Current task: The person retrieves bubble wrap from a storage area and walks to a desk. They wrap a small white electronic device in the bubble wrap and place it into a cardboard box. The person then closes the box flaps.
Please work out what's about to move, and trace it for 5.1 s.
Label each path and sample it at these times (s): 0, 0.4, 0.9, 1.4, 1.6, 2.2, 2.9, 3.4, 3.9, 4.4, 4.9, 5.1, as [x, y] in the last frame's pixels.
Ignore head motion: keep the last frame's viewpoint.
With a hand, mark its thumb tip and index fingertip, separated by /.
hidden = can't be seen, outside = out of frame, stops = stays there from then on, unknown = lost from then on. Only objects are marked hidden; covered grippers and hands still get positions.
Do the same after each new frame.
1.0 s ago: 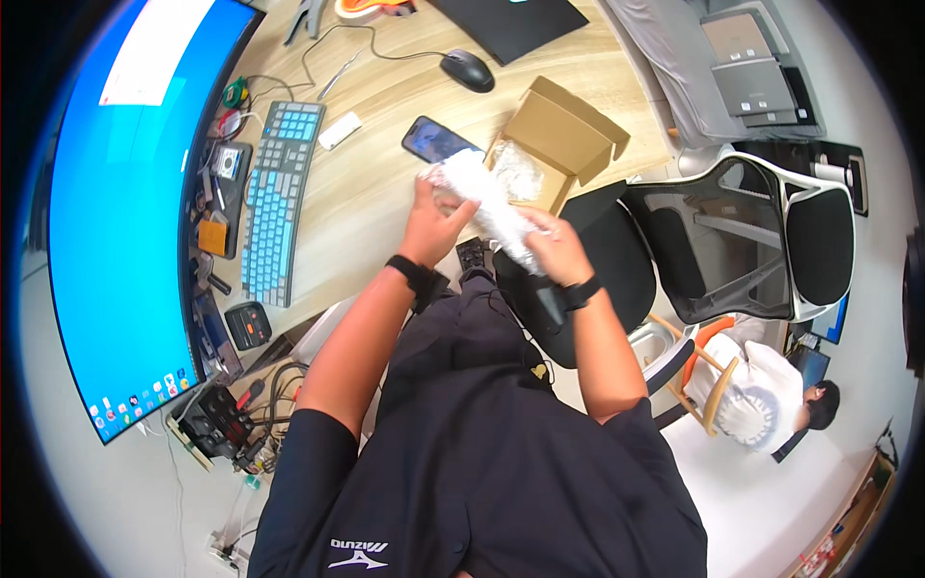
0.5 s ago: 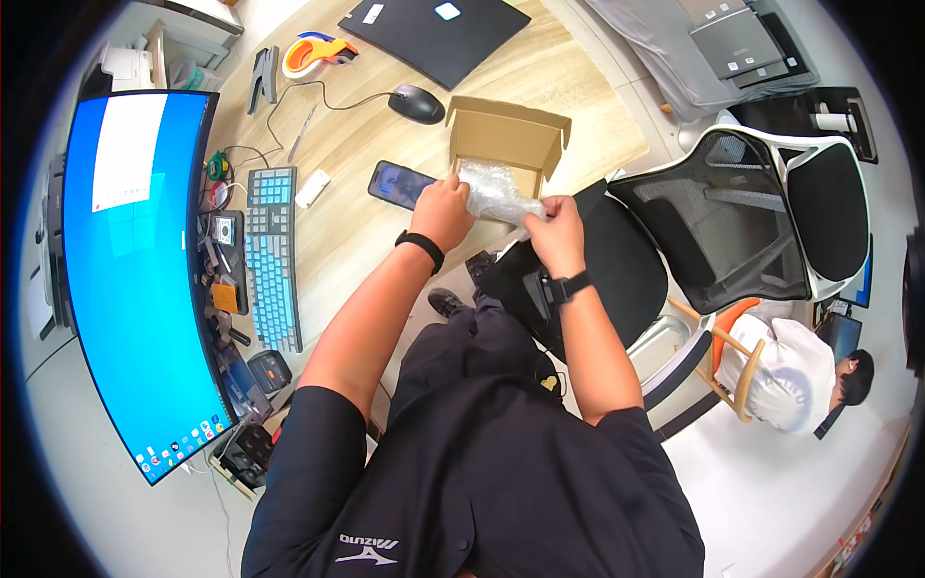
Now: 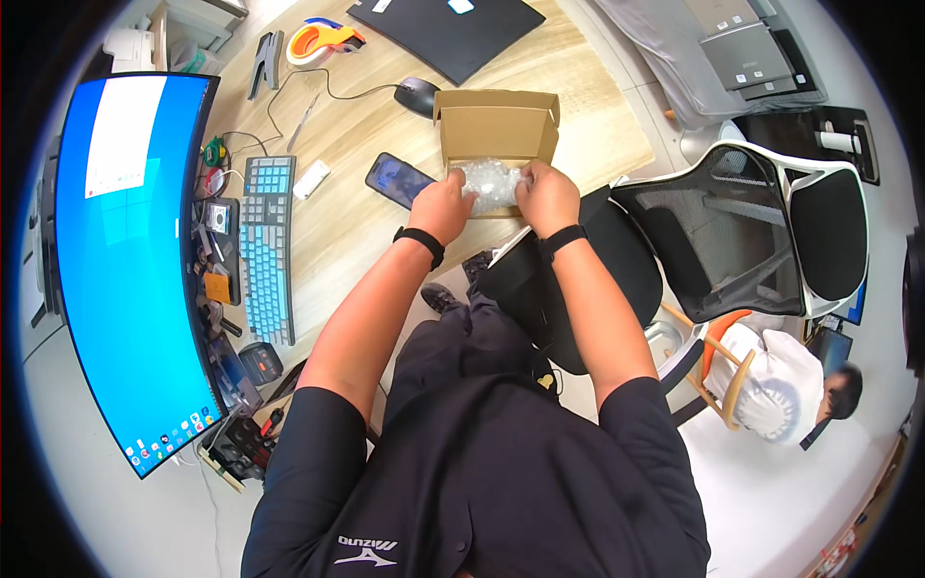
brown cardboard box: [494, 156] [494, 153] [495, 187] [491, 216] [485, 222] [488, 227] [488, 227] [486, 227] [482, 226] [444, 260] [350, 273] [367, 296]
left hand: [474, 197]/[458, 187] [476, 193]/[449, 172] [473, 194]/[453, 169] [440, 219]/[455, 181] [436, 225]/[457, 185] [461, 236]/[434, 211] [458, 232]/[458, 264] [460, 246]/[457, 257] [457, 247]/[450, 252] [419, 282]/[431, 297] [340, 289]/[363, 303] [354, 295]/[375, 318]
right hand: [527, 183]/[526, 179] [525, 176]/[533, 167] [531, 177]/[539, 159] [532, 234]/[533, 196] [552, 241]/[532, 197] [530, 233]/[545, 203] [530, 229]/[534, 246] [531, 232]/[531, 236] [530, 228]/[530, 226] [498, 261]/[498, 247] [386, 241]/[409, 251] [385, 241]/[420, 261]

